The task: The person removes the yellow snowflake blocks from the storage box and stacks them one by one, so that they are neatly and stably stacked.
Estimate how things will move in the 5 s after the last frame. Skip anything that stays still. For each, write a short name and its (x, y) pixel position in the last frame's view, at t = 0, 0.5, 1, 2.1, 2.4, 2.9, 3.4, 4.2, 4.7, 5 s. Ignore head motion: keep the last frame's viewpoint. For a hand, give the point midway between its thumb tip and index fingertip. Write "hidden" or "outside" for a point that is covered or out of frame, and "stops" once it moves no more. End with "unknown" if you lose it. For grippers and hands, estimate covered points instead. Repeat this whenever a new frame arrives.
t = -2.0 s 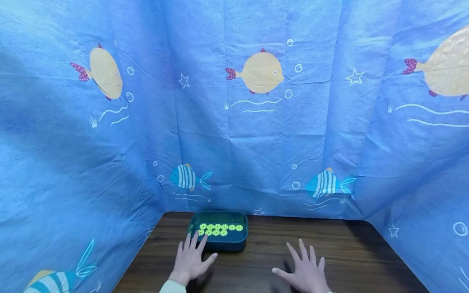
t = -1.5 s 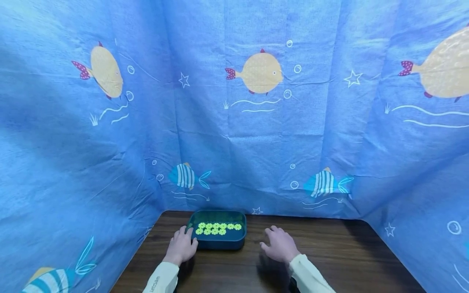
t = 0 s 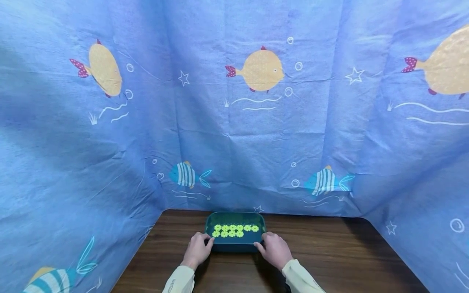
yellow snowflake block: (240, 234) (240, 234) (240, 234) (240, 234) (236, 237) (241, 238) (246, 240) stops
right hand: (259, 247) (261, 248) (261, 250) (243, 240) (240, 245) (249, 246) (251, 246) (251, 247) (250, 245) (246, 241)

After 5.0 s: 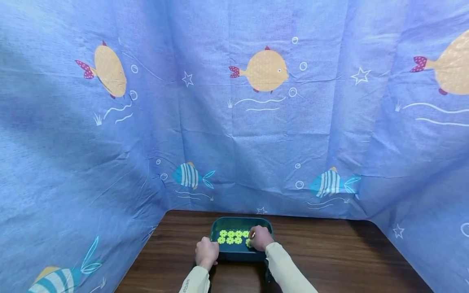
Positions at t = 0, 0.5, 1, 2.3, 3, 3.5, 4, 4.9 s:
yellow snowflake block: (248, 243) (285, 226) (305, 245) (306, 251) stops
right hand: (249, 243) (287, 226) (308, 246) (311, 253) stops

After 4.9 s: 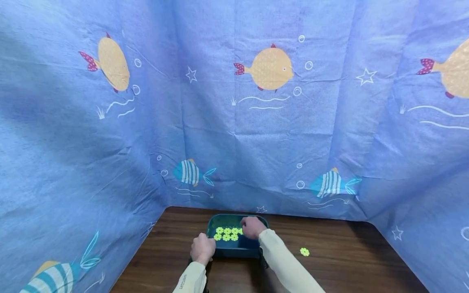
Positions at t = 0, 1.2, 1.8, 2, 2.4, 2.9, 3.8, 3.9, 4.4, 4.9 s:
yellow snowflake block: (234, 238) (243, 238) hidden hidden hidden (247, 228) (306, 241) (306, 244) (305, 249) (305, 249)
right hand: (243, 228) (244, 243) (248, 243) (248, 244) (251, 246) (250, 232) (311, 240) (313, 243) (313, 251) (311, 251)

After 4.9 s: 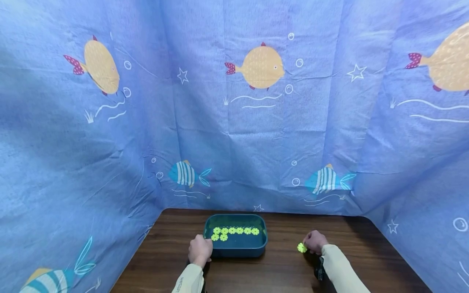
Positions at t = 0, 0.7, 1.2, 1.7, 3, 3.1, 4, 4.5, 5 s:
right hand: (308, 248) (305, 249) (306, 249) (306, 249) (303, 243) (298, 237) (243, 216) (222, 240) (224, 240)

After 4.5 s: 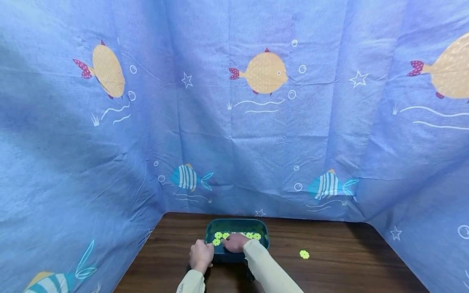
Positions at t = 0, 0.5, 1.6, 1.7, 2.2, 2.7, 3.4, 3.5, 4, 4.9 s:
yellow snowflake block: (224, 242) hidden (241, 244) (242, 245) (242, 249) (240, 245) (244, 242) (245, 240) (266, 226) (303, 238)
right hand: (224, 244) (226, 245) (246, 250) (246, 250) (247, 250) (242, 247) (244, 242) (246, 240) (269, 227) (307, 238)

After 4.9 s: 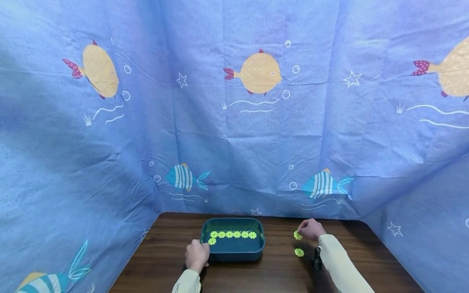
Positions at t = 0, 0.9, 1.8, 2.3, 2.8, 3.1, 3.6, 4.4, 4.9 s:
yellow snowflake block: (298, 235) (298, 249) stops
right hand: (301, 235) (305, 251) (305, 251) (306, 252) (306, 253) (306, 253) (306, 253) (299, 246) (271, 224)

